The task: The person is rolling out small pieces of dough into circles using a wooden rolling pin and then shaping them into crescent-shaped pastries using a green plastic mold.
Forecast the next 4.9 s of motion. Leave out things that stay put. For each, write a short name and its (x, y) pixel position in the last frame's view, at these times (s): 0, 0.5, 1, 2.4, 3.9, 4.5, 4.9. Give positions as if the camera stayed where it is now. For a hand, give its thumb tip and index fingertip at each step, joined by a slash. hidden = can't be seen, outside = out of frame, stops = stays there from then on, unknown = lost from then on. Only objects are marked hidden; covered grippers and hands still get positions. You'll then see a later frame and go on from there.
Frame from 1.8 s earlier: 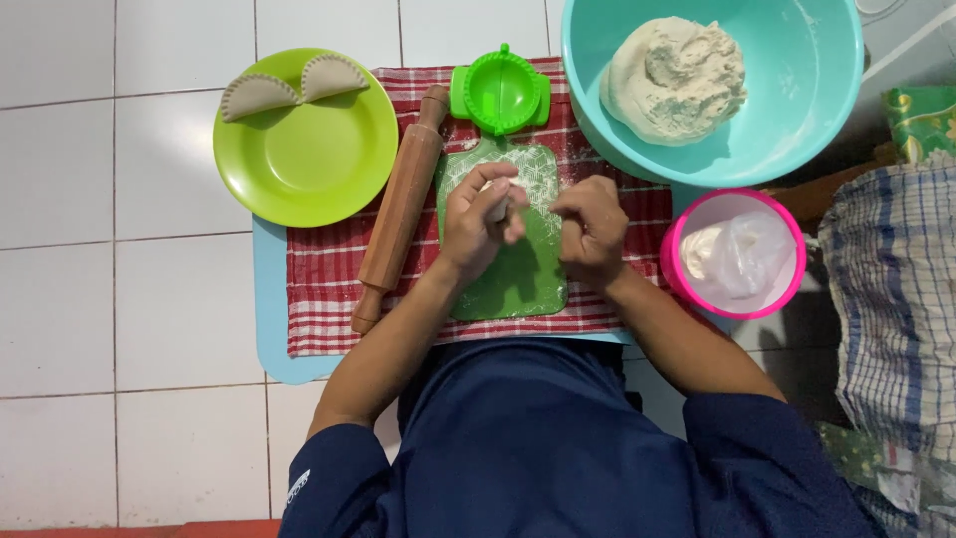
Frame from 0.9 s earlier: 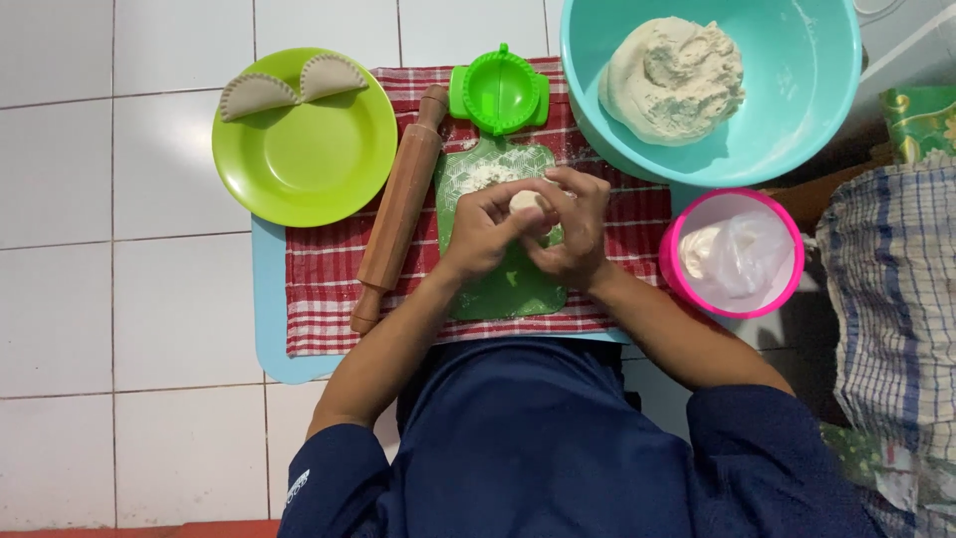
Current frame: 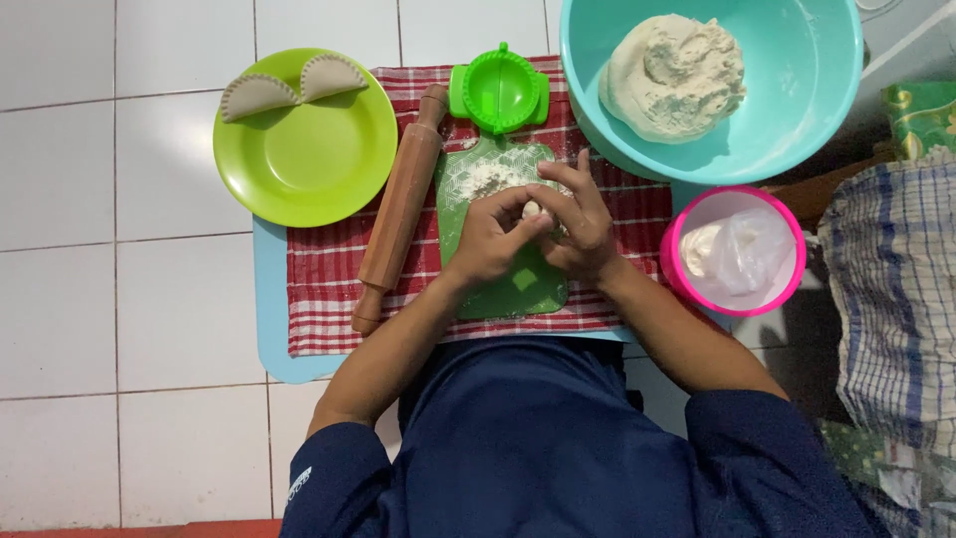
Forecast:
small piece of white dough: (532, 212) (497, 215) hidden hidden (476, 210) (511, 209) (520, 205)
left hand: (547, 218)/(549, 195) (528, 218)/(525, 213) (520, 193)/(509, 224) (499, 178)/(501, 214) (501, 187)/(502, 211) (534, 213)/(535, 176) (537, 206)/(539, 183)
right hand: (517, 215)/(526, 186) (504, 250)/(525, 192) (520, 240)/(525, 194) (531, 235)/(531, 192) (528, 235)/(529, 193) (506, 224)/(516, 193) (521, 209)/(522, 187)

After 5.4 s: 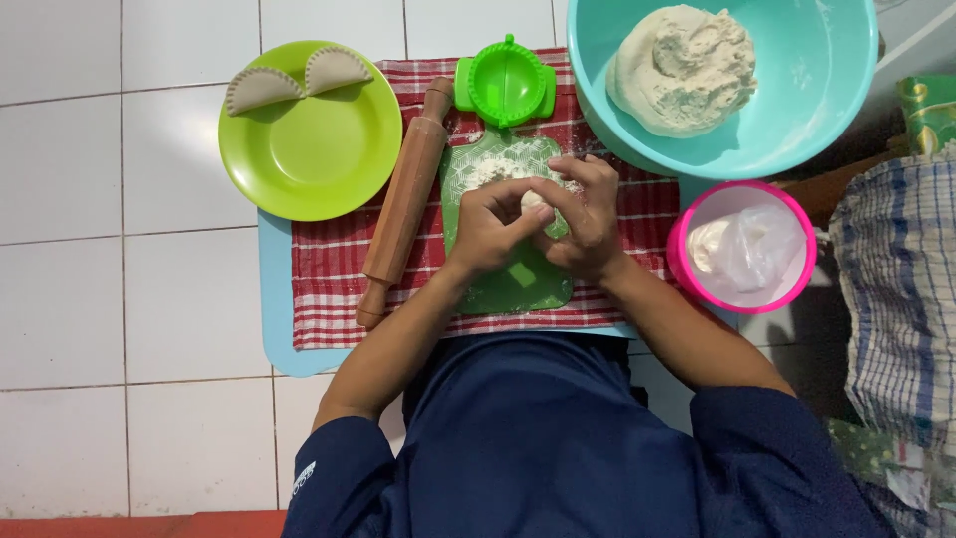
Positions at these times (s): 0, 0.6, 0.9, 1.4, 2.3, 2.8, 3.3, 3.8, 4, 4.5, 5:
small piece of white dough: (535, 205) (534, 206) (537, 211) (536, 208) (527, 209) (502, 217) (500, 211) (509, 204) (502, 202) (496, 210) (489, 210)
left hand: (544, 203)/(545, 181) (545, 206)/(550, 186) (558, 229)/(550, 184) (556, 222)/(548, 180) (531, 196)/(543, 182) (537, 194)/(536, 219) (535, 194)/(535, 178) (536, 200)/(538, 190) (529, 188)/(533, 178) (523, 187)/(523, 223) (519, 189)/(513, 219)
right hand: (522, 209)/(529, 183) (518, 211)/(529, 182) (522, 219)/(530, 186) (535, 221)/(535, 184) (524, 213)/(533, 190) (514, 260)/(532, 183) (535, 250)/(540, 180) (547, 241)/(541, 188) stops

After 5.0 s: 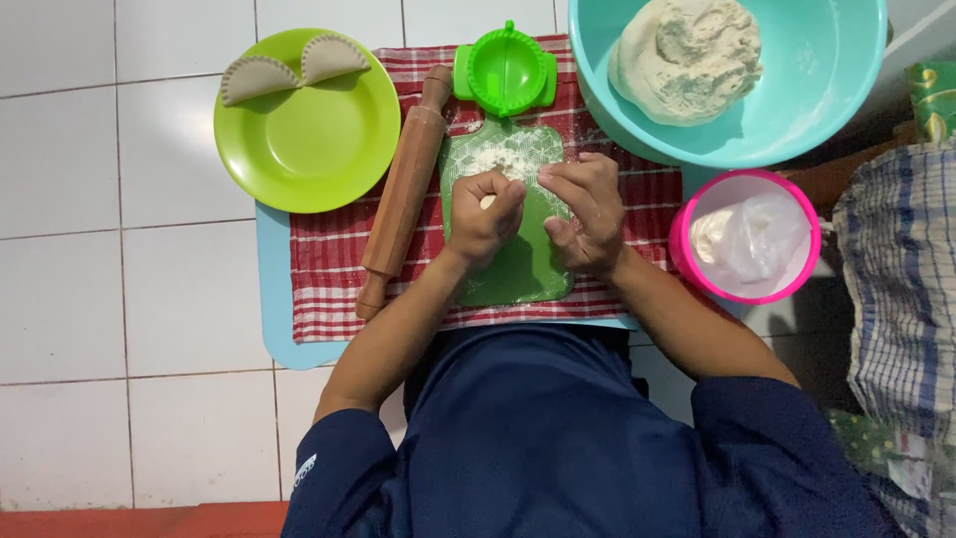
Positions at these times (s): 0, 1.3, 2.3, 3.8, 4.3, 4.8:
small piece of white dough: (488, 202) (517, 189) (528, 206) (529, 197) (525, 200) (516, 206)
left hand: (520, 180)/(513, 210) (525, 187)/(524, 153) (534, 198)/(538, 180) (528, 190)/(527, 170) (545, 212)/(533, 172) (546, 204)/(542, 176)
right hand: (548, 227)/(537, 178) (509, 229)/(529, 178) (512, 213)/(525, 184) (513, 210)/(536, 178) (524, 210)/(532, 189) (507, 223)/(523, 185)

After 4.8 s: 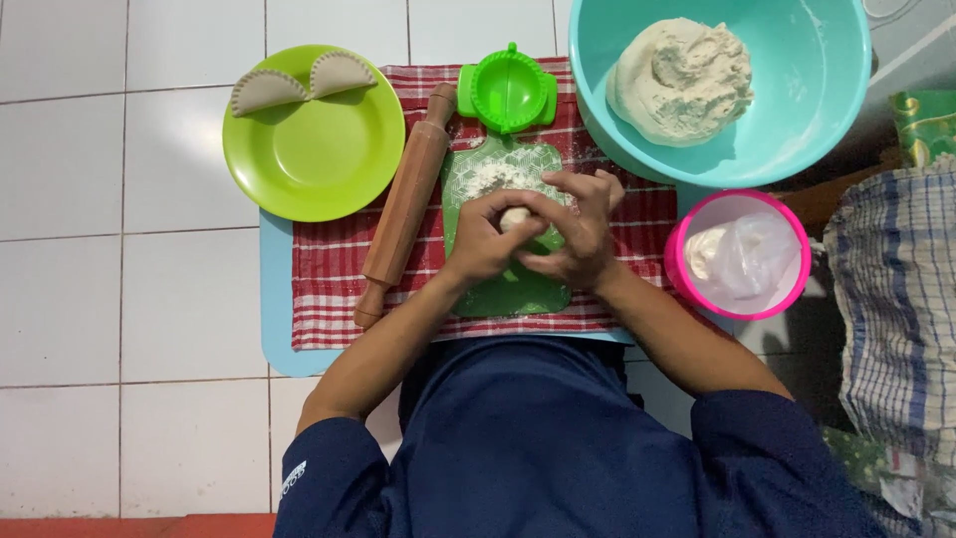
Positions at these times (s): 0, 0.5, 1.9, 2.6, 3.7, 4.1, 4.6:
small piece of white dough: (515, 220) (479, 213) (509, 219) (512, 216) (518, 229) (500, 230) (496, 228)
left hand: (544, 218)/(541, 191) (512, 185)/(512, 201) (505, 184)/(526, 198) (534, 209)/(539, 197) (550, 243)/(549, 214) (529, 228)/(525, 219) (526, 208)/(526, 206)
right hand: (506, 235)/(522, 199) (548, 214)/(538, 204) (513, 239)/(530, 199) (511, 220)/(514, 195) (518, 234)/(517, 214) (497, 254)/(506, 216) (524, 246)/(529, 197)

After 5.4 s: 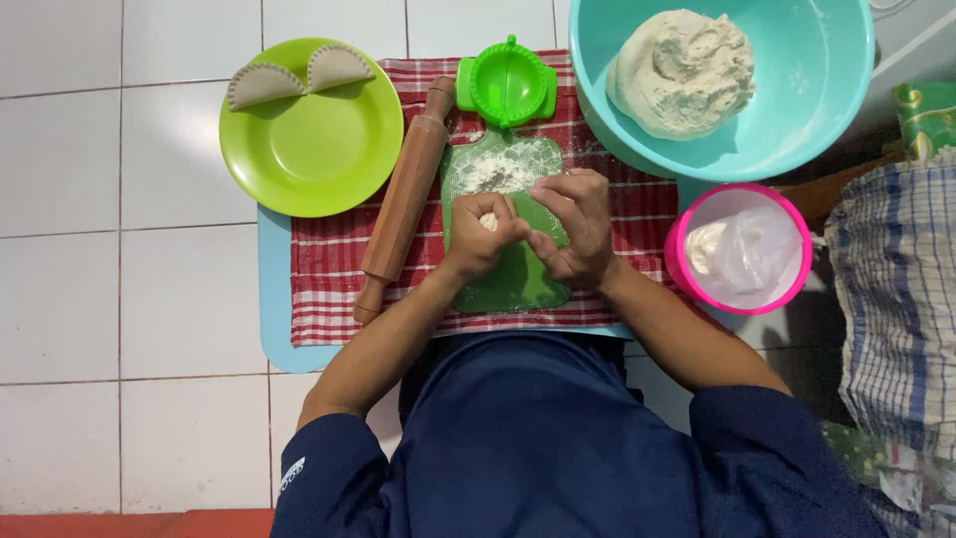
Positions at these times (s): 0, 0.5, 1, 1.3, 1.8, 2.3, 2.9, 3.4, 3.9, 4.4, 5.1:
small piece of white dough: (488, 221) (518, 214) (519, 212) (529, 205) (536, 204) stops
left hand: (532, 220)/(509, 231) (532, 212)/(533, 180) (542, 217)/(538, 185) (537, 203)/(537, 176) (528, 193)/(532, 177) (531, 196)/(532, 181) (522, 189)/(532, 179) (526, 191)/(534, 182) stops
right hand: (523, 236)/(531, 192) (517, 218)/(519, 198) (524, 216)/(525, 204) (527, 206)/(532, 183) (521, 211)/(534, 184) (528, 206)/(541, 185) (524, 211)/(545, 179) (526, 213)/(547, 177) (523, 212)/(545, 181) stops

